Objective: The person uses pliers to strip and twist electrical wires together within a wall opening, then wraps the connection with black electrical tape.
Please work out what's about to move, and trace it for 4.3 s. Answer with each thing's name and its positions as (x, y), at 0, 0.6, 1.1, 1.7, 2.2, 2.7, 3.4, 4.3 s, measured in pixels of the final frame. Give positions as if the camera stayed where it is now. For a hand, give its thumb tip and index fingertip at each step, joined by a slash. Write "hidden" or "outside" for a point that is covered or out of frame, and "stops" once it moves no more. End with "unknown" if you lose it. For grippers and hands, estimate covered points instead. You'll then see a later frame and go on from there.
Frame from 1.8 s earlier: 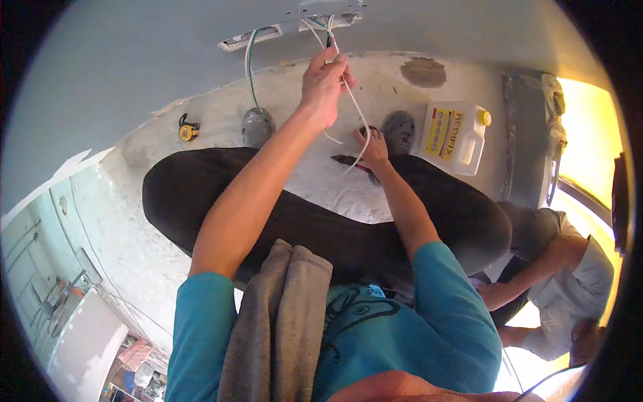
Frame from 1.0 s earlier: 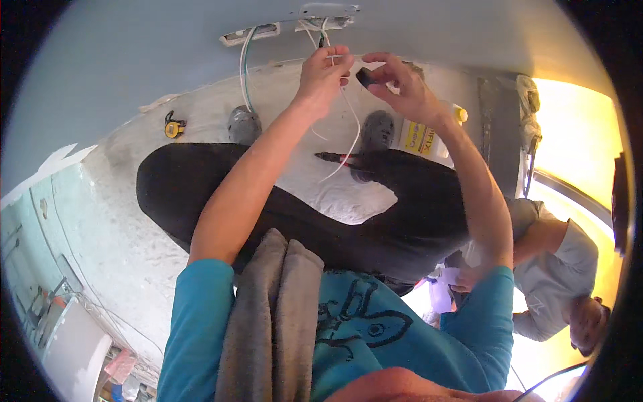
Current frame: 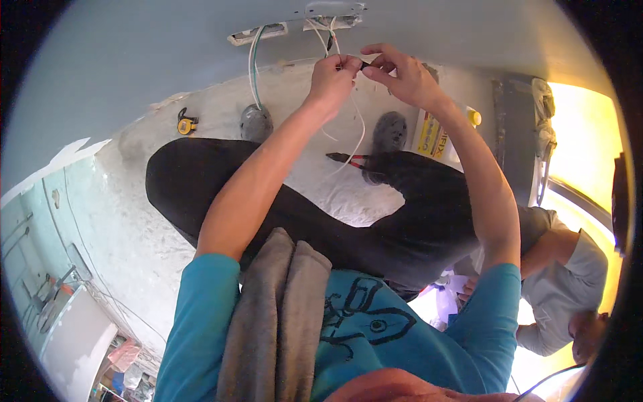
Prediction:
black electrical tape roll: (370, 68) (385, 70) (364, 46) (358, 45) hidden hidden hidden (362, 54)
left hand: (360, 61)/(361, 67) (363, 60)/(360, 59) (344, 50)/(338, 44) (344, 51)/(326, 39) (346, 54)/(330, 39) (345, 54)/(330, 40) (345, 49)/(337, 40) (348, 46)/(345, 43)
right hand: (369, 70)/(367, 53) (378, 61)/(378, 58) (347, 34)/(353, 32) (336, 36)/(343, 33) (343, 31)/(344, 29) (340, 30)/(342, 29) (345, 29)/(346, 30) (349, 41)/(347, 37)

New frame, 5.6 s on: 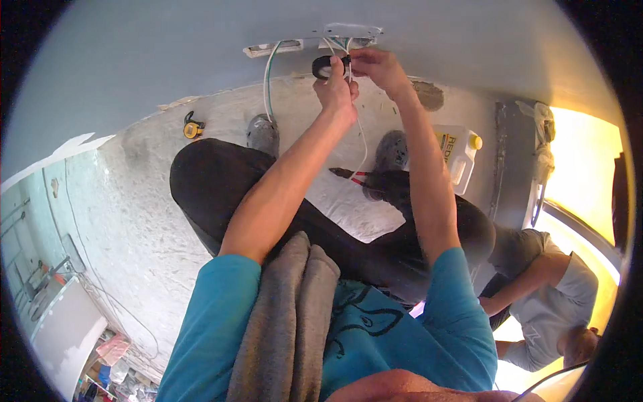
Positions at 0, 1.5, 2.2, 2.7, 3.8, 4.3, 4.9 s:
black electrical tape roll: (325, 67) (366, 54) (364, 74) (359, 77) (329, 71) (320, 57) (347, 60)
bunch of white electrical wires: (351, 83) (350, 88) (343, 92) (353, 90) (347, 91) (341, 88) (336, 92)
left hand: (339, 57)/(340, 64) (350, 62)/(350, 62) (350, 61)/(352, 63) (340, 58)/(349, 63) (333, 61)/(343, 70) (340, 63)/(331, 62) (348, 70)/(347, 68)
right hand: (352, 61)/(348, 55) (345, 55)/(363, 53) (358, 62)/(359, 63) (354, 62)/(352, 62) (357, 59)/(352, 53) (321, 60)/(320, 45) (342, 67)/(358, 65)

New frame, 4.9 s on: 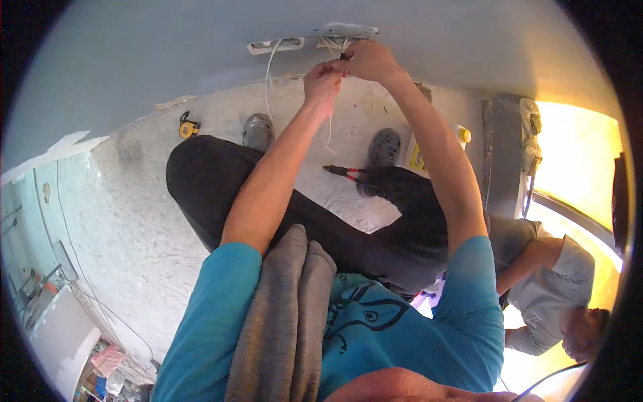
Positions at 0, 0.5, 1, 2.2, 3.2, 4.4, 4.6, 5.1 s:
black electrical tape roll: (343, 60) (361, 64) (350, 63) (333, 61) (365, 58) hidden hidden (338, 72)
bunch of white electrical wires: (332, 90) (339, 89) (358, 94) (358, 92) (349, 89) (314, 72) (326, 76) (364, 91)
left hand: (343, 69)/(342, 68) (349, 67)/(350, 67) (360, 65)/(362, 65) (358, 71)/(352, 68) (350, 67)/(351, 63) (312, 55)/(320, 55) (359, 70)/(364, 69) (357, 68)/(358, 70)
right hand: (338, 67)/(352, 65) (358, 62)/(357, 57) (359, 60)/(353, 55) (350, 63)/(341, 55) (356, 59)/(360, 60) (333, 52)/(330, 48) (362, 67)/(354, 64) (355, 69)/(343, 66)

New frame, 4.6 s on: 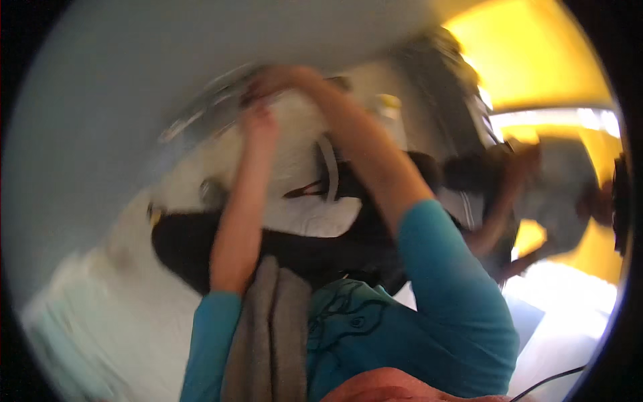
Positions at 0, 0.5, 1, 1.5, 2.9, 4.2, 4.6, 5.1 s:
black electrical tape roll: hidden (237, 117) (230, 115) (252, 97) (242, 108) (226, 113) (228, 101) (248, 100)
bunch of white electrical wires: (234, 123) (266, 120) (271, 125) (251, 130) (267, 119) (264, 125) (252, 126) (250, 126)
left hand: (254, 103)/(258, 100) (251, 104)/(252, 105) (256, 105)/(245, 107) (249, 109)/(249, 109) (251, 101)/(252, 102) (248, 104)/(240, 110) (244, 110)/(240, 109) (243, 105)/(244, 103)
right hand: (255, 99)/(249, 100) (248, 106)/(240, 108) (234, 114)/(224, 98) (247, 100)/(247, 84) (250, 99)/(245, 100) (231, 113)/(223, 97) (233, 98)/(214, 88) (253, 102)/(248, 91)

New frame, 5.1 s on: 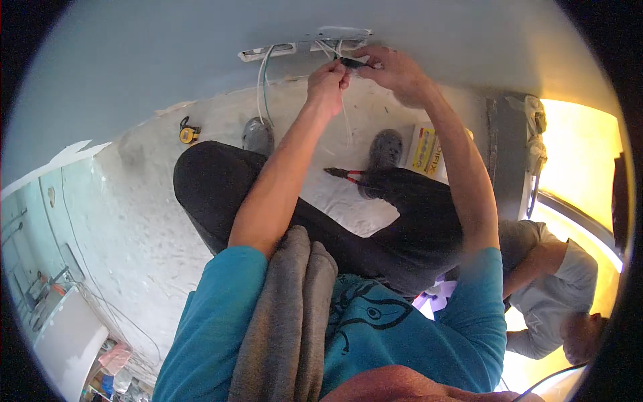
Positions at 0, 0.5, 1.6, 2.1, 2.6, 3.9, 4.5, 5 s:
black electrical tape roll: (356, 63) (360, 54) (345, 65) (350, 70) (335, 70) (361, 60) (355, 65) (361, 65)
bunch of white electrical wires: (341, 88) (334, 88) (365, 91) (375, 89) (366, 90) (342, 88) (336, 87) (347, 90)
left hand: (344, 65)/(347, 64) (342, 60)/(342, 65) (357, 64)/(358, 65) (361, 63)/(366, 67) (358, 65)/(359, 66) (350, 68)/(348, 66) (345, 63)/(342, 62) (350, 63)/(350, 66)
right hand: (361, 68)/(359, 55) (346, 59)/(348, 55) (359, 65)/(352, 55) (361, 66)/(353, 59) (351, 65)/(341, 60) (354, 61)/(362, 46) (345, 58)/(353, 59) (351, 57)/(351, 55)

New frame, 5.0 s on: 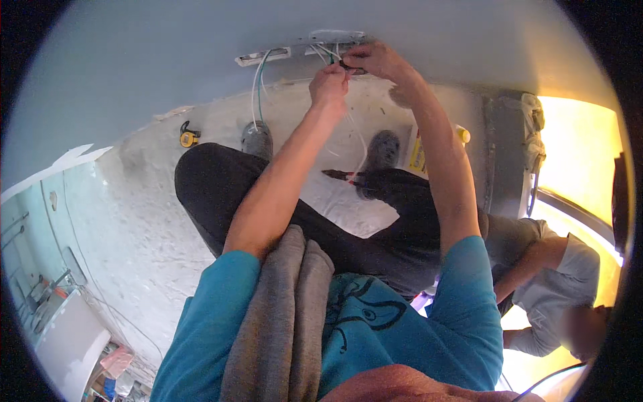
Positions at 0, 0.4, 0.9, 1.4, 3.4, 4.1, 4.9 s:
black electrical tape roll: (354, 67) (350, 69) (336, 72) hidden (361, 56) (345, 71) (348, 66)
right hand: (344, 60)/(344, 58) (346, 64)/(341, 62) (347, 63)/(338, 62) (330, 71)/(320, 54) (351, 58)/(349, 53) (344, 61)/(338, 61) (323, 73)/(316, 60)

